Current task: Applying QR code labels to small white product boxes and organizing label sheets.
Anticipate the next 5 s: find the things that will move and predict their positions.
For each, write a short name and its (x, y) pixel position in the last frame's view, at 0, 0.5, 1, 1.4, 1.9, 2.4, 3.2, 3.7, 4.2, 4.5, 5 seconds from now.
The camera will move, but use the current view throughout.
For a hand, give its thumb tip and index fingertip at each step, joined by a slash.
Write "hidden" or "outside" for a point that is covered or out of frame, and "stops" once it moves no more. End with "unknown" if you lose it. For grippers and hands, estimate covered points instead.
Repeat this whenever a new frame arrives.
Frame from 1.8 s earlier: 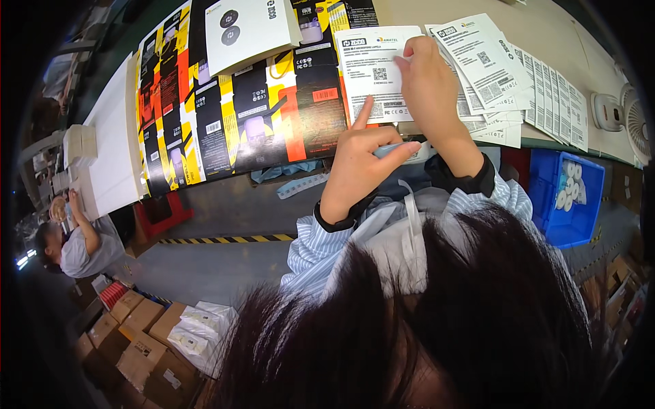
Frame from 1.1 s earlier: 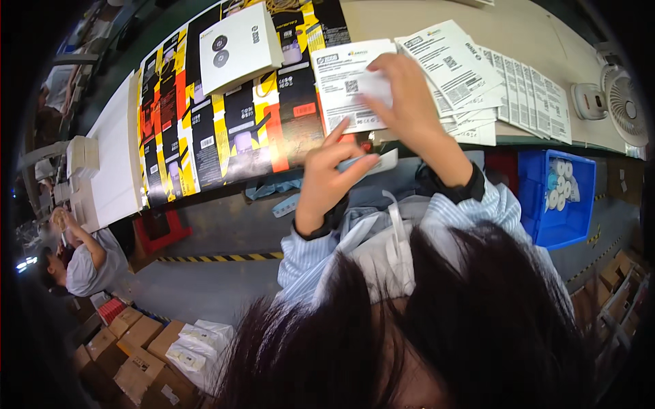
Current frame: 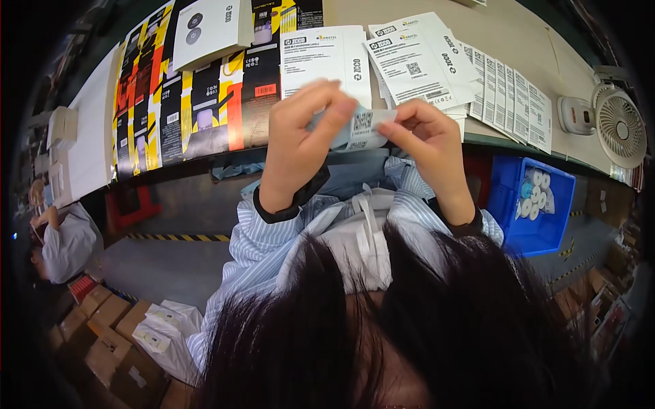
blue-backed QR label strip: (358, 128) (356, 122) (338, 117) (335, 114) (333, 130) (333, 132) (311, 158) (331, 160) (346, 157) stops
flat white product box: (324, 66) (324, 66) (324, 66) (324, 66) (324, 66) (324, 66) (322, 56) (422, 61) (413, 69) stops
QR code label: (368, 123) (365, 110) (372, 43) (374, 21) (343, 14) (347, 14) outside (453, 4) (430, 33) (428, 35) (438, 30)
QR code label: hidden hidden (360, 108) (352, 93) (328, 75) (331, 76) (329, 61) (423, 60) (413, 70) stops
left hand: (356, 113)/(349, 107) (364, 119)/(355, 106) (348, 113)/(335, 107) (341, 121)/(328, 116) (339, 134)/(327, 131) (340, 137)/(329, 134) (318, 166)/(312, 159) (335, 170)/(328, 160) (346, 169)/(343, 156) stops
right hand: (379, 133)/(379, 116) (380, 108)/(382, 101) (372, 112)/(382, 62) (366, 88)/(385, 39) (333, 73)/(354, 29) (336, 73)/(355, 30) (338, 57)/(364, 5) (432, 59)/(455, 23) (435, 60)/(441, 42) (435, 58)/(440, 45) (436, 55)/(448, 43)

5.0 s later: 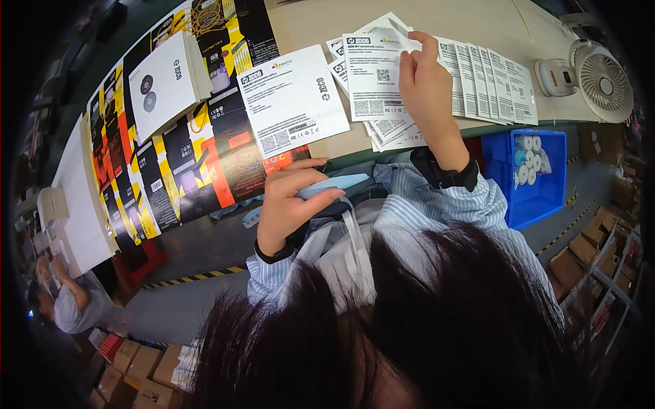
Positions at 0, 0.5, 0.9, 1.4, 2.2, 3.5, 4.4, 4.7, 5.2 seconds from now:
blue-backed QR label strip: (334, 184) (335, 183) (331, 183) (319, 165) (318, 168) (318, 167) (320, 165) (315, 178) (301, 243)
flat white product box: (293, 100) (293, 100) (293, 100) (293, 100) (293, 100) (293, 100) (293, 100) (289, 100) (294, 137)
QR code label: (399, 28) (422, 10) (443, 6) (289, 99) (293, 99) (291, 102) (287, 101) (287, 101) (292, 137)
left hand: (338, 194)/(331, 183) (339, 192)/(332, 181) (334, 190)/(330, 181) (321, 166)/(312, 166) (318, 168)/(310, 168) (323, 170)/(310, 168) (322, 166)/(311, 168) (319, 184)/(308, 181) (306, 255)/(296, 245)
right hand: (404, 55)/(413, 39) (388, 63)/(419, 27) (418, 57)/(437, 23) (302, 87)/(308, 85) (304, 93)/(312, 91) (290, 98)/(319, 80) (281, 78)/(295, 65) (292, 114)/(295, 71) (335, 158)/(304, 146)

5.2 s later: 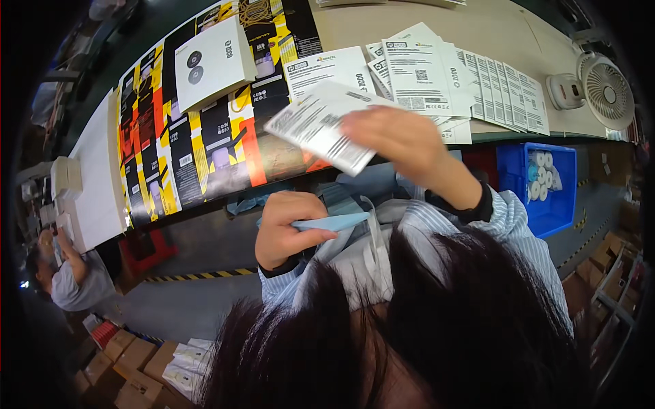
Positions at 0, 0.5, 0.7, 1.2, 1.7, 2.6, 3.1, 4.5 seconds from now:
blue-backed QR label strip: (333, 222) (386, 146) (397, 139) (407, 131) (412, 118) (412, 127) (441, 106) (501, 116)
flat white product box: (333, 125) (408, 77) (405, 75) (404, 80) (418, 62) hidden hidden hidden
pile of flat white boxes: (430, 97) (430, 97) (422, 87) (412, 85) (423, 62) (432, 77) (542, 87) (522, 76)
QR code label: (333, 122) (407, 81) (403, 81) (403, 87) hidden hidden hidden hidden
left hand: (336, 234)/(326, 224) (380, 141)/(385, 137) (391, 124)/(397, 118) (401, 101)/(410, 103) (405, 90)/(408, 94) (404, 121)/(413, 108) (435, 73)/(438, 68) (501, 94)/(505, 86)
right hand: (372, 142)/(347, 127) (461, 83)/(472, 50) (430, 97)/(452, 51) (427, 114)/(445, 65) (442, 97)/(485, 49) (441, 112)/(473, 45) (554, 84)/(554, 78) (521, 88)/(540, 61)

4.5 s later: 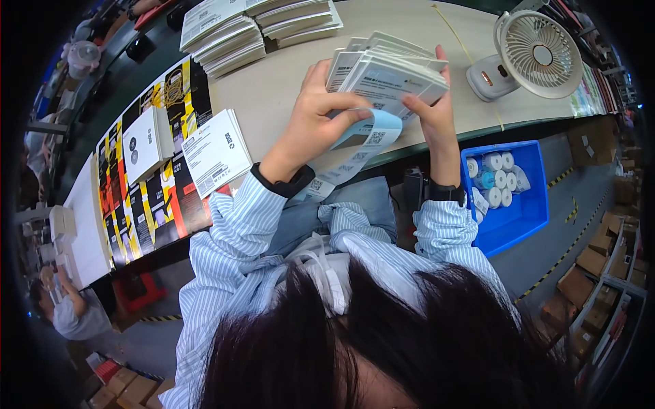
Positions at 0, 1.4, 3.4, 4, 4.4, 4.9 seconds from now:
blue-backed QR label strip: (366, 138) (331, 174) (223, 195) (236, 201) (300, 192) (273, 178)
pile of flat white boxes: (389, 82) (347, 109) (382, 54) stops
flat white product box: (217, 153) (217, 153) (217, 153) (229, 161) (274, 142) (264, 142)
left hand: (360, 114)/(365, 104) (311, 151)/(319, 141) (196, 185)/(199, 186) (215, 190)/(219, 187) (290, 183)/(286, 181) (271, 182)/(264, 151)
right hand: (398, 96)/(436, 53) (347, 129)/(371, 82) (308, 92)/(313, 58) (257, 157)/(261, 124) (322, 135)/(331, 104) (290, 174)/(288, 156)

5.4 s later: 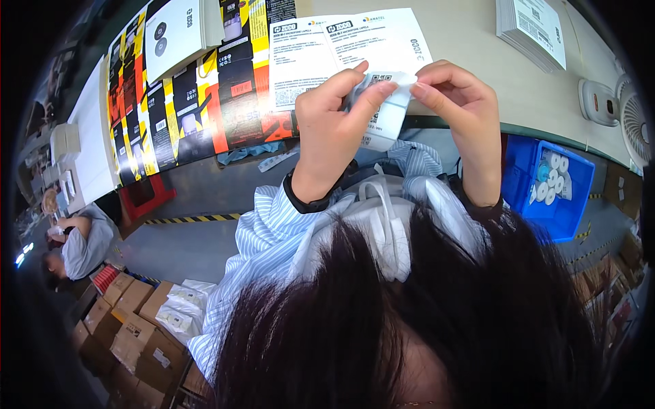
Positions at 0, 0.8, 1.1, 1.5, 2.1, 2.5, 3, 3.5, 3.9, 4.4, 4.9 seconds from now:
blue-backed QR label strip: (383, 110) (391, 125) (390, 124) (390, 123) (383, 121) (339, 119) (337, 110) (324, 111) (311, 124) (320, 132) (322, 134)
QR code label: (390, 81) (381, 60) (381, 62) (382, 61) (373, 60) stops
QR code label: hidden hidden hidden hidden hidden (353, 101) (400, 4) (340, 34) (335, 22) (338, 7) (336, 12)
QR code label: hidden hidden hidden hidden hidden hidden (353, 102) (338, 97) (325, 100) (323, 61) (320, 64)
left hand: (388, 95)/(378, 85) (397, 126)/(389, 121) (398, 125)/(392, 116) (399, 126)/(392, 119) (387, 123)/(380, 111) (349, 99)/(339, 85) (337, 103)/(331, 104) (338, 106)/(333, 100) (322, 114)/(320, 113) (323, 121)/(321, 121) (329, 124)/(323, 124)
right hand: (413, 94)/(412, 81) (393, 55)/(401, 57) (394, 57)/(402, 58) (396, 58)/(404, 59) (398, 53)/(414, 43) (371, 102)/(373, 89) (399, 57)/(410, 17) (353, 98)/(358, 44) (348, 87)/(359, 28) (340, 54)/(356, 15) (333, 58)/(350, 20)

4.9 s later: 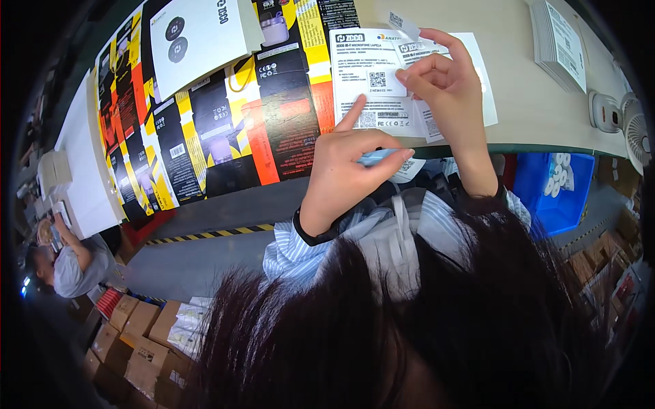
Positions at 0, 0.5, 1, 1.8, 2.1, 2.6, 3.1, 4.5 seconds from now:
blue-backed QR label strip: (394, 162) (395, 162) (393, 163) (393, 163) (390, 161) (392, 160) (382, 174) (419, 186)
flat white product box: (375, 83) (375, 83) (375, 83) (375, 83) (375, 83) (375, 83) (381, 85) (475, 69)
QR code label: (403, 25) (406, 25) (404, 25) (402, 15) (405, 25) (401, 16) (356, 18) (424, 85)
left hand: (403, 152)/(394, 151) (405, 155)/(395, 153) (402, 155)/(395, 154) (402, 152)/(395, 153) (402, 150)/(394, 152) (402, 145)/(394, 145) (385, 160)/(379, 159) (428, 183)/(412, 182)
right hand: (400, 76)/(416, 36) (401, 78)/(419, 37) (400, 78)/(416, 37) (397, 74)/(416, 30) (396, 78)/(420, 37) (394, 69)/(411, 32) (377, 104)/(371, 49) (439, 79)/(439, 75)

